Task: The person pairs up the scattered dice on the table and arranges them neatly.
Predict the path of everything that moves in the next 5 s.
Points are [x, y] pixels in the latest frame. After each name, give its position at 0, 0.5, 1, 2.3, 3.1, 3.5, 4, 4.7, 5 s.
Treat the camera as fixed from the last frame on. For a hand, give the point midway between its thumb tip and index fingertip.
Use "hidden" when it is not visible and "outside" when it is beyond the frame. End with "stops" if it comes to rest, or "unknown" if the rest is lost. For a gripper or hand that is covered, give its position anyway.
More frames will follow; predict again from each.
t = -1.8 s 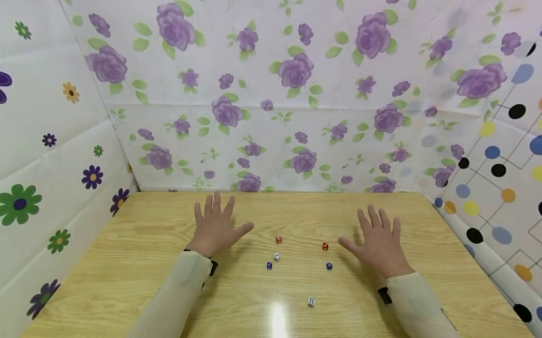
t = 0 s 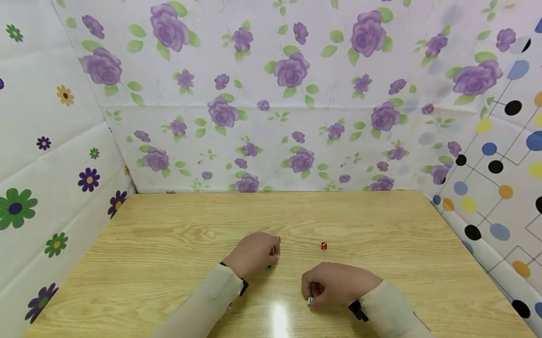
white die: [276, 256] [277, 256] [278, 259] [285, 268] [287, 272] [288, 276] [291, 281] [291, 283] [294, 288]
white die: [310, 300] [311, 298] [312, 298] [312, 290] [311, 289] [312, 289] [311, 289] [310, 289] [308, 293]
left hand: [274, 255] [270, 257] [269, 254] [282, 265] [281, 272] [283, 276] [285, 281] [286, 282] [287, 287]
right hand: [306, 299] [308, 297] [307, 295] [307, 286] stops

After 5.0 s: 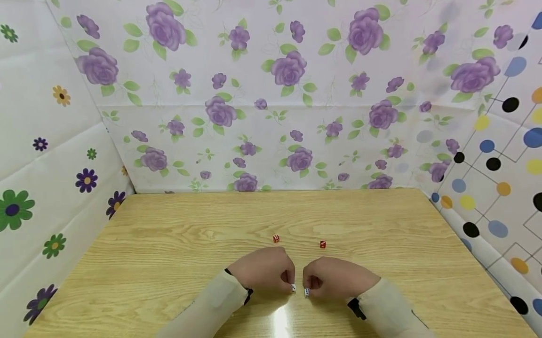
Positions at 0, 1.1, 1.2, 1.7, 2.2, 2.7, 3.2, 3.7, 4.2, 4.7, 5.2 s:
white die: [293, 287] [296, 295] [296, 295] [296, 297] [295, 299] stops
white die: [307, 292] [306, 295] [306, 295] [306, 297] [305, 301] stops
left hand: [286, 286] [288, 289] [288, 289] [290, 294] [288, 296] [290, 298] [291, 299] unknown
right hand: [308, 287] [307, 290] [307, 290] [307, 291] [305, 296] [303, 297] [302, 300] [302, 299] [302, 300] [303, 292] [321, 250]

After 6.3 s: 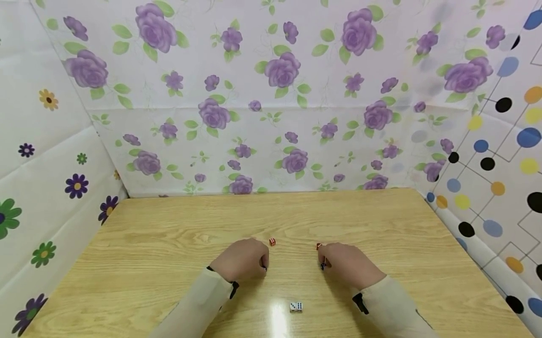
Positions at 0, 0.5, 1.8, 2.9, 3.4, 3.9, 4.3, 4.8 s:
blue die: [264, 269] [265, 268] [275, 268] [287, 270] stops
blue die: [323, 267] [322, 266] [314, 267] [304, 270] [305, 271] [303, 270] stops
left hand: [259, 266] [259, 265] [272, 267] [283, 269] stops
right hand: [320, 262] [318, 263] [309, 266] [302, 267] [302, 267] [299, 267] stops

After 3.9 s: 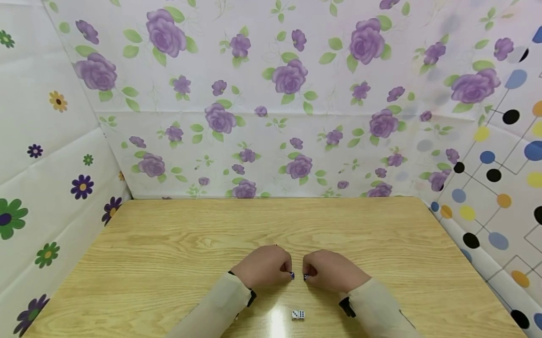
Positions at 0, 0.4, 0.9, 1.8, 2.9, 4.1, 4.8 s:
left hand: [287, 274] [286, 274] [286, 274] [290, 276] [288, 274] [272, 252] [274, 254]
right hand: [302, 274] [300, 275] [300, 275] [299, 275] [301, 272] [318, 256] [315, 256]

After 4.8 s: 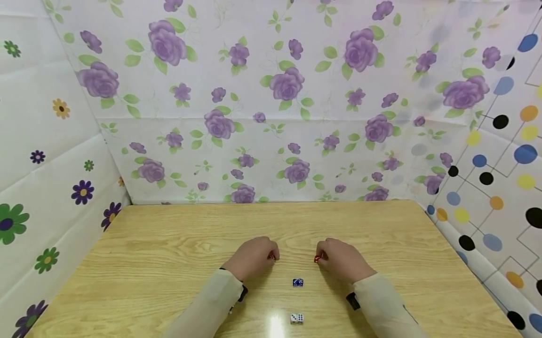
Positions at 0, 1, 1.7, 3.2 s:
red die: [272, 257] [288, 261] [290, 261] [295, 260]
red die: [318, 258] [304, 261] stops
left hand: [272, 257] [287, 259] [283, 261] [289, 259]
right hand: [313, 259] [303, 260] [300, 261] [298, 261]

